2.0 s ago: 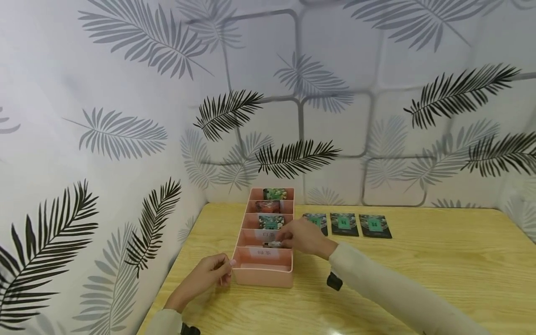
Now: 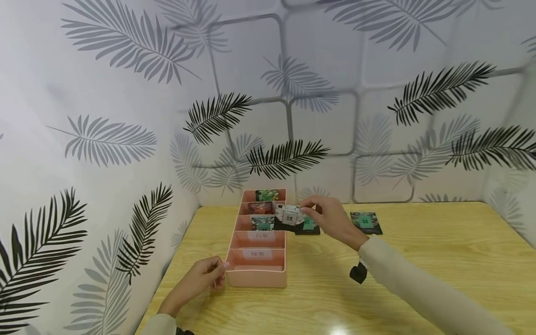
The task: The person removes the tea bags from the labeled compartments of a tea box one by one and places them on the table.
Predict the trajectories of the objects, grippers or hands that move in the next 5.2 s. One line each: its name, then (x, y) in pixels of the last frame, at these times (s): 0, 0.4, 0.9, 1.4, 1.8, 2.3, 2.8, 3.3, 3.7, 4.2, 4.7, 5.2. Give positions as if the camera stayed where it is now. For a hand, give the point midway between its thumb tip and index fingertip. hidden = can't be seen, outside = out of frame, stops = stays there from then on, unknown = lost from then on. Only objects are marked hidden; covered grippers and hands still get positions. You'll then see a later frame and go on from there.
white and black tea bag: (289, 219) (306, 221) (332, 219) (352, 220) (370, 221) (391, 221) (404, 223) (403, 224) (400, 221) (400, 220) (397, 225) (397, 225)
right hand: (299, 206) (315, 207) (336, 206) (354, 206) (371, 205) (390, 204) (400, 205) (400, 206) (395, 205) (396, 208) (399, 203) (402, 197)

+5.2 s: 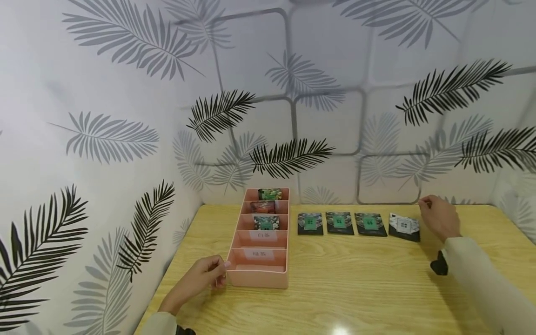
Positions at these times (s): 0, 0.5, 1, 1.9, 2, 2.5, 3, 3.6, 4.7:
right hand: (408, 199) (388, 195) (364, 194) (324, 200) (319, 201) (295, 209) (278, 217) (277, 216) (268, 214)

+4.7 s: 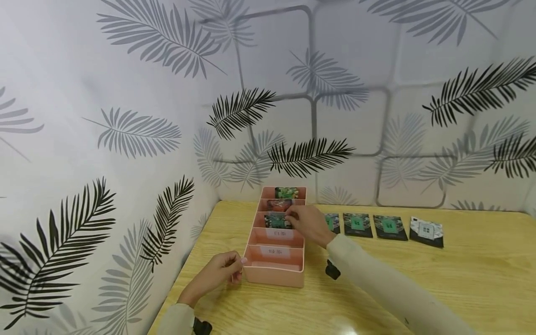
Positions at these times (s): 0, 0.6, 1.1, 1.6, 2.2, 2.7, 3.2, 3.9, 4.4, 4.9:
green floral jasmine tea bag: (277, 221) (282, 214) (291, 206) (301, 209) (318, 218) (326, 228) (329, 244) (329, 250) (328, 252) (324, 253)
right hand: (284, 213) (290, 203) (301, 195) (311, 198) (327, 205) (335, 213) (335, 227) (334, 232) (333, 234) (335, 228)

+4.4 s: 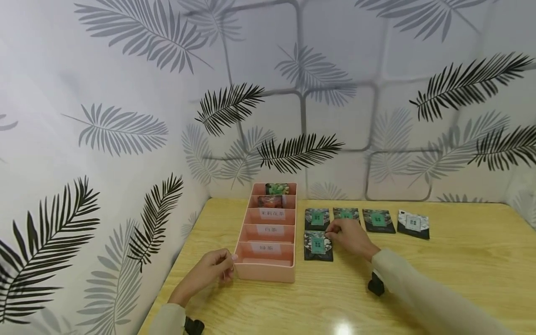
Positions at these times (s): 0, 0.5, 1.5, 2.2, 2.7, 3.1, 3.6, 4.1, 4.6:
right hand: (323, 229) (325, 223) (305, 203) (283, 201) (279, 199) stops

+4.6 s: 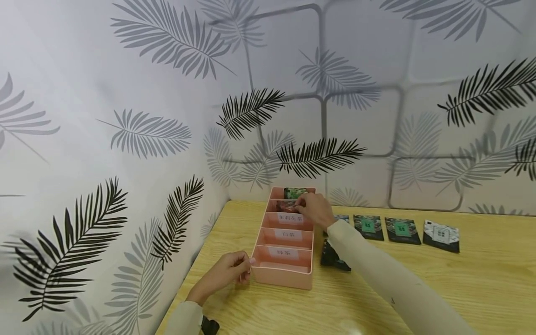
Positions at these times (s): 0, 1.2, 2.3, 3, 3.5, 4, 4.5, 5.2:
red and black tea bag: (288, 206) (295, 201) (323, 216) (346, 229) (364, 249) (377, 260) stops
right hand: (294, 204) (302, 191) (328, 204) (349, 213) (366, 228) (376, 238) stops

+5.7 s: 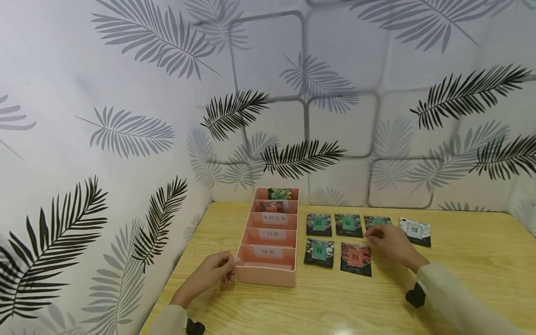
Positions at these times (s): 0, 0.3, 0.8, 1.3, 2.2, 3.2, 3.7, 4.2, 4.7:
right hand: (359, 232) (357, 224) (347, 215) (329, 211) (305, 202) (283, 201) (280, 201) stops

